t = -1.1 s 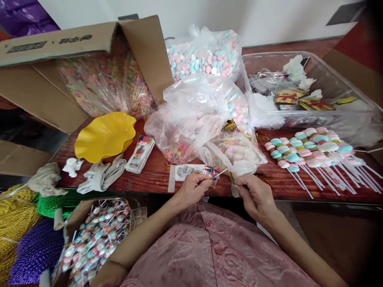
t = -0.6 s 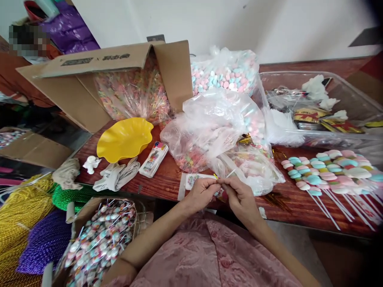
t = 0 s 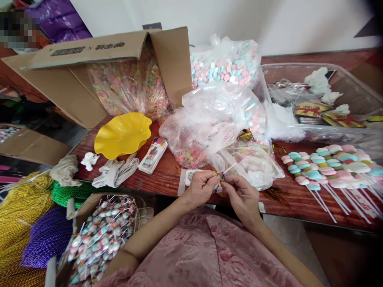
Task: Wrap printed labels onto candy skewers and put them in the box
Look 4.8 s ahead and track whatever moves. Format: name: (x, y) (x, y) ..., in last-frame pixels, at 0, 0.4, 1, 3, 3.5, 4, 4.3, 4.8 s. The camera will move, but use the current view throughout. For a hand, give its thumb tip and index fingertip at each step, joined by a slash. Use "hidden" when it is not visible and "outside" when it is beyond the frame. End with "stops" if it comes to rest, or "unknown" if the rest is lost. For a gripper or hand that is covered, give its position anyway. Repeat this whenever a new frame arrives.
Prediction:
candy skewer in printed wrapper: (214, 182) (215, 205) (218, 210) hidden hidden hidden hidden hidden
gold twist tie: (220, 177) (228, 197) hidden hidden hidden hidden hidden hidden
pastel marshmallow candy skewer: (305, 167) (305, 167) (305, 167) (305, 167) (306, 166) (308, 168) (243, 179) (243, 183)
left hand: (221, 177)/(215, 188) (230, 206)/(224, 210) (216, 217)/(216, 212) (178, 195)/(185, 188) (207, 181)/(209, 183) (207, 177)/(207, 182) stops
right hand: (223, 183)/(225, 181) (234, 206)/(230, 208) (229, 216)/(227, 223) (273, 181)/(266, 176) (319, 184)/(321, 184) (316, 196)/(314, 188) (270, 193)/(265, 190) (272, 196)/(264, 193)

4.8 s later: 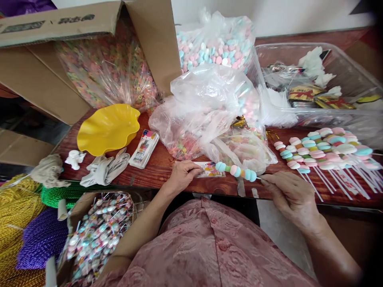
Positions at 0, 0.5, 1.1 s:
pastel marshmallow candy skewer: (237, 171) (232, 178) (234, 183)
right hand: (266, 183)/(258, 181) (265, 188)/(254, 186) (271, 195)/(257, 193)

